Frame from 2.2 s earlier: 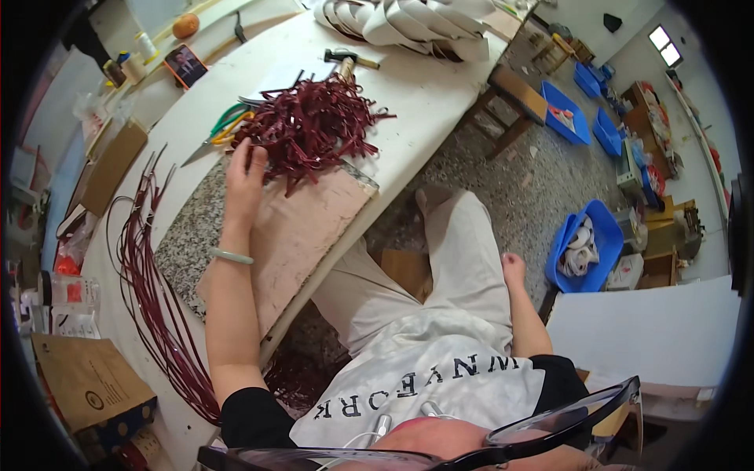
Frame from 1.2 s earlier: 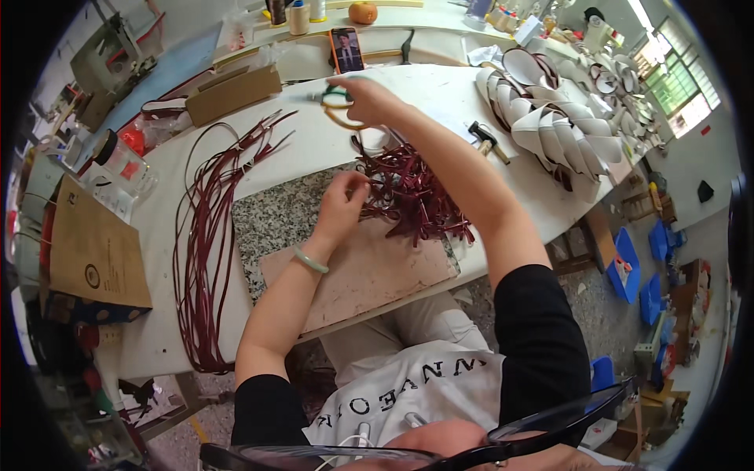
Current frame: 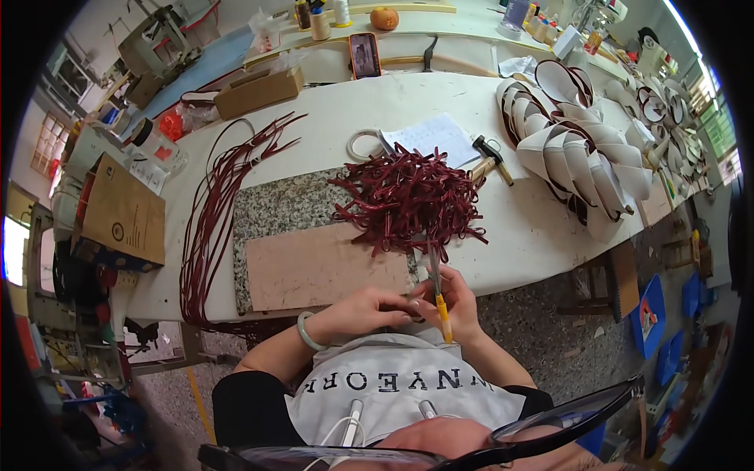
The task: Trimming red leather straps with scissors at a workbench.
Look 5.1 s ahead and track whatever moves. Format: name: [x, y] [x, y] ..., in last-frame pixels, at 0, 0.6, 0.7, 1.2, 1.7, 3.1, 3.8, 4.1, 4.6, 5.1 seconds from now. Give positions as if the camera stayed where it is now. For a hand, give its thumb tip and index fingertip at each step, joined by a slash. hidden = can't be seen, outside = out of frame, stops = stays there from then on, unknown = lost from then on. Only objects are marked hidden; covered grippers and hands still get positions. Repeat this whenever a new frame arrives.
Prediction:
scissors with yellow and green handles: [439, 297] [445, 303] [437, 312] [435, 317] [436, 318] [434, 310] [434, 306] [425, 303] stops
red leather bow: [412, 312] [396, 278] [400, 282] [408, 293] [408, 296] hidden hidden hidden hidden hidden
red leather bow: hidden hidden hidden hidden hidden hidden [348, 238] [382, 260] [393, 282] [394, 283]
left hand: [408, 321]/[413, 313] [401, 284]/[399, 275] [405, 285]/[402, 275] [411, 295]/[409, 286] [408, 295]/[412, 292] [371, 233]/[371, 224] [347, 228]/[353, 231] [375, 261]/[388, 260] [390, 284]/[398, 279] [391, 284]/[399, 280]
right hand: [414, 307]/[429, 268] [438, 316]/[435, 294] [428, 328]/[433, 307] [424, 328]/[428, 312] [427, 326]/[426, 317] [426, 321]/[425, 314] [428, 315]/[426, 304] [420, 311]/[416, 298] stops

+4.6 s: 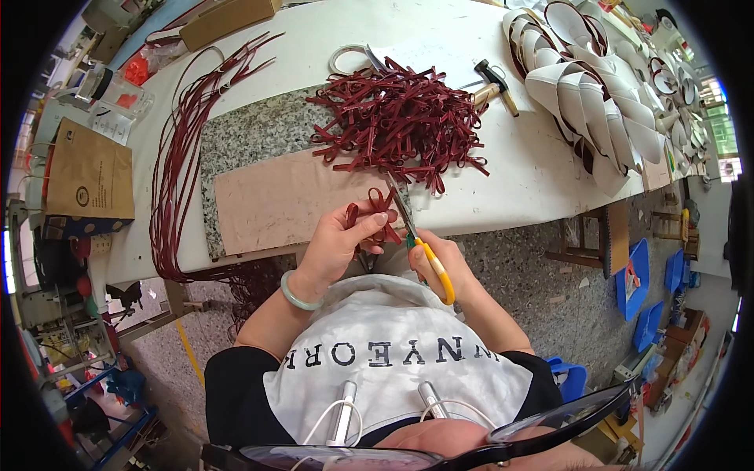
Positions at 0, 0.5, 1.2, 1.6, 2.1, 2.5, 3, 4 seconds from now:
red leather bow: [382, 214] [383, 216] [361, 191] [364, 193] hidden hidden hidden hidden
red leather bow: hidden hidden hidden hidden hidden [329, 153] [356, 194] [366, 188]
left hand: [379, 217]/[388, 210] [380, 217]/[389, 212] [358, 193]/[365, 190] [361, 195]/[367, 192] [330, 143]/[330, 135] [317, 164]/[325, 139] [334, 214]/[359, 181] [361, 188]/[370, 178]

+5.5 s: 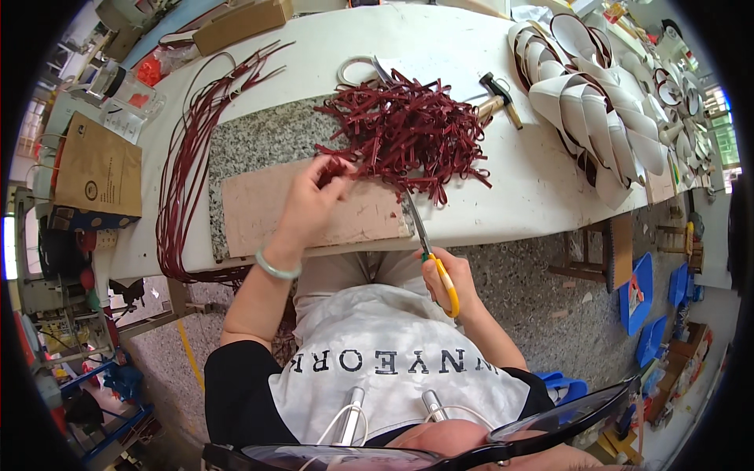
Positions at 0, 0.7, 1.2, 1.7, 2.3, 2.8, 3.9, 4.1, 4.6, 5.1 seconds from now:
scissors with yellow and green handles: [429, 253] [400, 255] [405, 261] [414, 263] [415, 264] [424, 256] [415, 246] [418, 248] [420, 257] [426, 258]
red leather bow: [337, 159] [347, 213] [355, 223] [360, 216] [373, 233] hidden hidden hidden hidden hidden
small bunch of red leather bows: hidden hidden hidden hidden hidden [310, 194] [278, 166] stops
red leather bow: hidden hidden hidden hidden hidden hidden [365, 186] [372, 194] [369, 205] [378, 206]
left hand: [352, 177]/[350, 169] [333, 223]/[339, 208] [330, 234]/[347, 217] [351, 215]/[365, 220] [377, 235]/[381, 237] [329, 193]/[324, 175] [357, 190]/[360, 178] [363, 197]/[367, 187] [376, 219]/[388, 221] [370, 205]/[381, 193]
right hand: [419, 263]/[417, 261] [391, 265]/[396, 258] [395, 271]/[402, 258] [406, 274]/[404, 262] [406, 275]/[407, 259] [417, 262]/[413, 263] [412, 249]/[404, 250] [411, 254]/[411, 251] [410, 269]/[413, 256] [416, 271]/[420, 252]

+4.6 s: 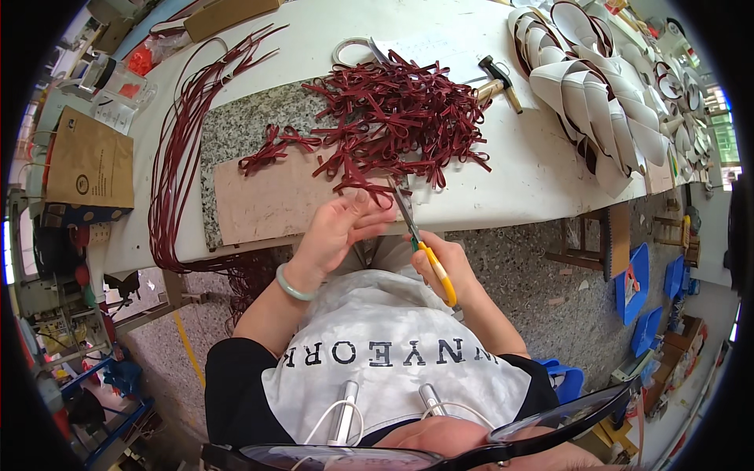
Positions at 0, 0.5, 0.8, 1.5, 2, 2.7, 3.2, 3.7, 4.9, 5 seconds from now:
small bunch of red leather bows: [273, 148] [273, 148] [273, 148] [273, 148] [273, 148] [273, 148] [273, 148] [273, 148] [270, 136] [249, 133]
red leather bow: [366, 188] [376, 189] [381, 189] [393, 220] [362, 188] hidden hidden hidden hidden hidden
left hand: [374, 202]/[386, 205] [368, 188]/[379, 176] [372, 189]/[381, 178] [395, 221]/[405, 217] [372, 203]/[378, 195] [362, 198]/[354, 189] [376, 212]/[374, 202] [346, 177]/[358, 175] [271, 146]/[271, 127] [254, 139]/[249, 119]
right hand: [408, 254]/[412, 241] [415, 256]/[419, 236] [412, 258]/[421, 235] [413, 255]/[417, 240] [427, 246]/[418, 242] [396, 243]/[392, 232] [396, 242]/[394, 236] [406, 249]/[403, 233] [405, 245]/[406, 236] [408, 243]/[411, 234]

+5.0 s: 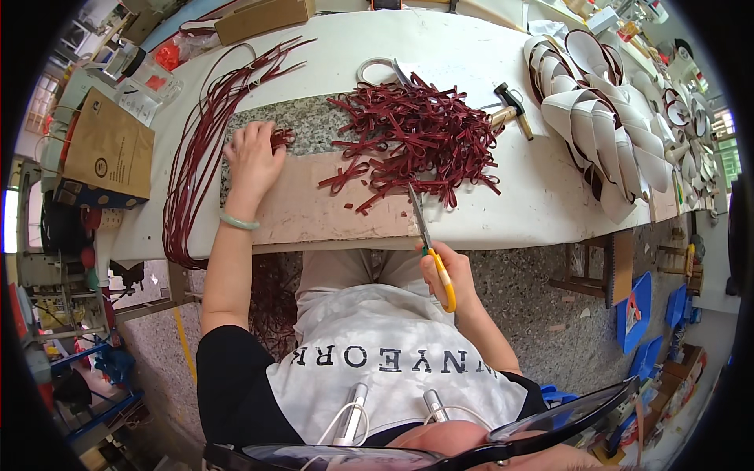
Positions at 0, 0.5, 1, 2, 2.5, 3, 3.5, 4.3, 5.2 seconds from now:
scissors with yellow and green handles: [429, 248] [421, 254] [419, 257] [418, 264] [428, 251] [418, 252] [424, 256] [421, 264] [427, 262]
small bunch of red leather bows: [273, 140] [262, 152] stops
red leather bow: [343, 178] [356, 187] [373, 209] [384, 240] hidden hidden hidden hidden hidden
red leather bow: hidden hidden hidden [355, 147] [363, 144] [373, 199] [375, 197] [382, 234] hidden
left hand: [276, 147]/[273, 127] [345, 193]/[347, 180] [364, 222]/[363, 206] [386, 232]/[393, 236] [359, 150]/[362, 137] [349, 207]/[365, 190] [367, 217]/[378, 220] [386, 228]/[391, 231] [394, 215]/[382, 207]
right hand: [418, 259]/[420, 251] [413, 260]/[414, 253] [411, 266]/[411, 259] [406, 278]/[414, 257] [422, 257]/[418, 254] [409, 259]/[411, 250] [414, 267]/[414, 255] [410, 272]/[415, 258] [422, 267]/[414, 263]

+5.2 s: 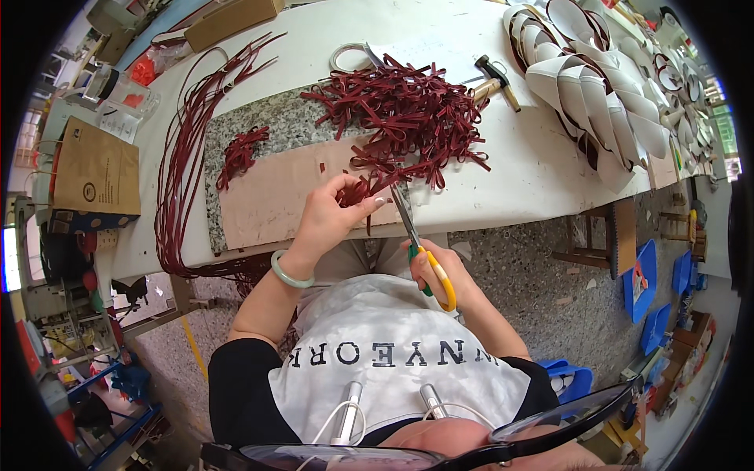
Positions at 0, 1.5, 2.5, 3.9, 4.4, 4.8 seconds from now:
red leather bow: hidden hidden [368, 170] [359, 196] [350, 189] [363, 204]
left hand: [378, 202]/[366, 195] [355, 184]/[365, 183] [351, 175]/[359, 160] [330, 202]/[349, 184] [343, 204]/[356, 207] [362, 209]/[370, 205]
right hand: [413, 253]/[406, 249] [402, 251]/[408, 233] [421, 241]/[414, 248] [400, 241]/[408, 269] [398, 257]/[402, 244] [410, 257]/[407, 244]

